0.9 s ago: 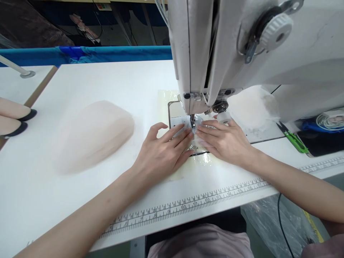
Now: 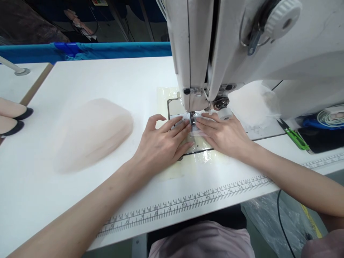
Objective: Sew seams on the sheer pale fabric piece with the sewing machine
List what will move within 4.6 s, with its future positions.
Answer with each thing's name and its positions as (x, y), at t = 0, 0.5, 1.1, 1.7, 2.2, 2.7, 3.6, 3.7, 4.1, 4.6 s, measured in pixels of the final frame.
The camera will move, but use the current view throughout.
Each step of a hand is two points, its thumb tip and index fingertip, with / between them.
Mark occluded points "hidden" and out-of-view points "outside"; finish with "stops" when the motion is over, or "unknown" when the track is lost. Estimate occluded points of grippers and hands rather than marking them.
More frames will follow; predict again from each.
left hand: (191, 139)/(196, 127) (192, 141)/(196, 127) (181, 133)/(181, 124) (196, 144)/(195, 129) (200, 149)/(198, 129) (199, 148)/(196, 128) (193, 131)/(194, 125) (195, 128)/(192, 125) (190, 148)/(200, 138) (190, 147)/(198, 136)
right hand: (203, 131)/(197, 124) (200, 134)/(197, 122) (219, 127)/(205, 129) (211, 135)/(199, 138) (213, 131)/(200, 128) (211, 131)/(200, 129) (201, 122)/(197, 123) (200, 123)/(198, 124) (201, 142)/(197, 137) (202, 141)/(197, 137)

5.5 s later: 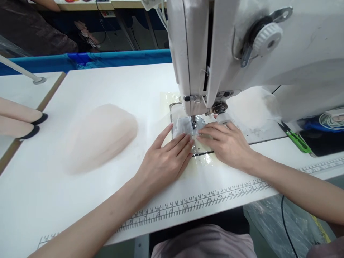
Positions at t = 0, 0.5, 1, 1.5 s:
sheer pale fabric piece: (190, 130) (188, 127) (190, 125) (146, 169)
left hand: (190, 152)/(200, 143) (191, 146)/(197, 135) (188, 136)/(190, 125) (149, 140)/(152, 154)
right hand: (212, 136)/(198, 138) (210, 133)/(198, 132) (212, 131)/(199, 131) (180, 182)/(166, 136)

